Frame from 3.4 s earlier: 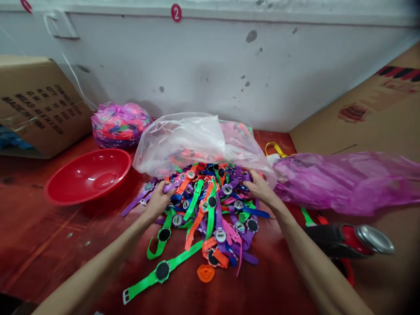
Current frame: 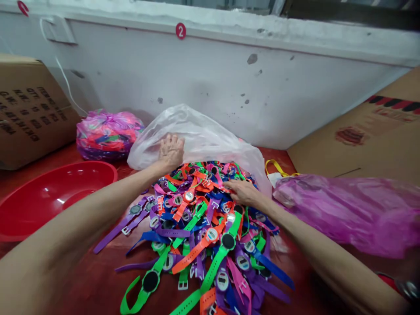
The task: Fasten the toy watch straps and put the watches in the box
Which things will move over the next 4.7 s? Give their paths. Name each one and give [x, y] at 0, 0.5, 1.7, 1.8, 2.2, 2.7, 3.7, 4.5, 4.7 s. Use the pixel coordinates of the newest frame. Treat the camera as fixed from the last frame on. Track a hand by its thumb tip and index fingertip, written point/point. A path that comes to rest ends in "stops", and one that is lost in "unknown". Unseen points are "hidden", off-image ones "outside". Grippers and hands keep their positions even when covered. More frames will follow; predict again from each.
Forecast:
white plastic bag: [197, 140] [190, 145] stops
pile of colorful toy watches: [207, 223] [209, 229] [203, 231] [202, 234] [206, 233] [213, 231] [209, 225] [213, 235] [206, 237]
left hand: [183, 152]/[183, 141] [203, 188]/[201, 182] [231, 287]/[227, 282] [234, 298]/[235, 288] [188, 185]/[189, 179] [191, 175]/[187, 173] [185, 253]/[187, 235] outside outside/[165, 311]
right hand: [232, 191]/[221, 184] [250, 195]/[247, 196] [221, 197]/[220, 199] [227, 192]/[228, 195] [239, 188]/[240, 187] [243, 197]/[244, 204] [201, 287]/[192, 268] [182, 223]/[179, 213] [194, 230]/[195, 218]

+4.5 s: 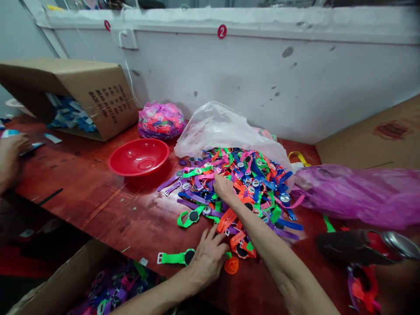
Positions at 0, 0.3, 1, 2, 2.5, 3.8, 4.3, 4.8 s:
pile of colorful toy watches: [240, 191] [235, 189] [229, 201] [229, 201] [229, 201] [236, 195] [228, 195] [227, 197]
purple toy watch: hidden hidden [220, 237] [156, 267] hidden hidden hidden hidden
left hand: [224, 254]/[229, 251] [205, 222]/[209, 220] [219, 221]/[217, 211] [159, 257]/[163, 239] [149, 247]/[156, 239] [141, 247]/[152, 245] [128, 303]/[130, 307] unknown
right hand: [216, 183]/[213, 177] [227, 184]/[227, 179] [232, 254]/[232, 250] [189, 233]/[190, 240] [202, 191]/[201, 188] [191, 176]/[188, 170] [222, 166]/[227, 169] [213, 173]/[214, 173]

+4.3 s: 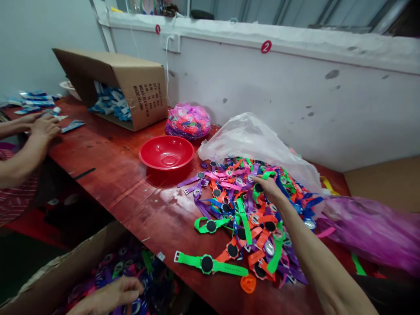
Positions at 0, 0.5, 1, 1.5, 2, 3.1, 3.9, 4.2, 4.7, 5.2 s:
green toy watch: [207, 263] [207, 263] [206, 262] [208, 245] [221, 263] outside outside outside outside outside
right hand: [250, 177]/[253, 181] [240, 183]/[240, 183] [265, 217]/[264, 217] [246, 279]/[238, 272] [237, 309]/[236, 280] outside outside outside outside unknown

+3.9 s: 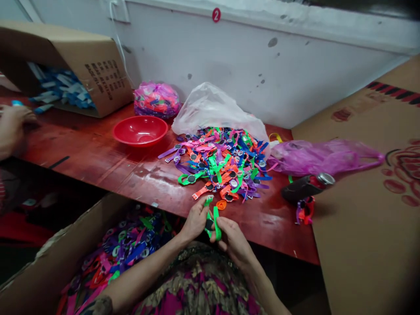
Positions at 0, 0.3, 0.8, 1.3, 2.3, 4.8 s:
green toy watch: [211, 224] [206, 238] [198, 242] [199, 236] [200, 240] hidden
orange toy watch: [209, 186] [209, 186] [209, 186] [209, 186] [209, 186] [187, 201]
right hand: [216, 216]/[212, 228] [205, 228]/[205, 242] [194, 233]/[199, 253] unknown

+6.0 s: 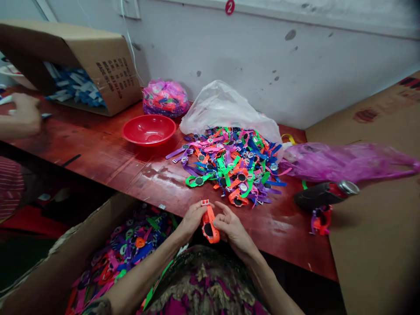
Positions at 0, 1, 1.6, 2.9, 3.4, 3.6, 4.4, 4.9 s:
green toy watch: [199, 180] [199, 180] [199, 180] [189, 190] [195, 209] [195, 228] [214, 212] [215, 221]
orange toy watch: [209, 227] [208, 230] [217, 239] hidden hidden hidden hidden hidden
left hand: [209, 208]/[213, 207] [208, 211]/[214, 213] [215, 228]/[220, 231] [191, 189]/[192, 192] [201, 202]/[202, 206] [203, 223]/[204, 226] [215, 199]/[215, 204] [220, 202]/[219, 202]
right hand: [212, 221]/[214, 203] [213, 225]/[210, 206] [221, 221]/[221, 222] [199, 197]/[199, 200] [215, 200]/[208, 189] [214, 222]/[200, 220] [211, 234]/[213, 238] [215, 236]/[214, 236]

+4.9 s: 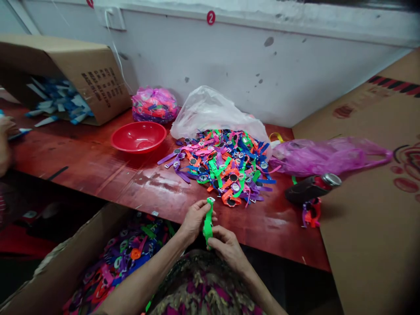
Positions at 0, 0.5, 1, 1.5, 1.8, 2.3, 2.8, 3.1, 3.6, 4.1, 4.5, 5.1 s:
green toy watch: [208, 223] [217, 223] [217, 225] [219, 231] [216, 239] [205, 236] hidden hidden hidden hidden hidden hidden
orange toy watch: hidden hidden hidden hidden hidden hidden hidden [227, 181] [227, 188] [212, 202] [206, 202] [205, 219]
left hand: [211, 203]/[211, 203] [214, 210]/[214, 204] [213, 213]/[217, 209] [212, 223]/[220, 224] [212, 229]/[220, 230] [207, 230]/[211, 233] unknown
right hand: [208, 238]/[207, 238] [222, 218]/[219, 222] [219, 220]/[218, 224] [218, 222]/[216, 220] [220, 228]/[217, 225] [238, 213]/[237, 214] [237, 189]/[233, 185] [219, 191]/[218, 193] [229, 192]/[222, 188] [207, 207]/[200, 198] [221, 201]/[219, 197] [207, 222]/[203, 218]

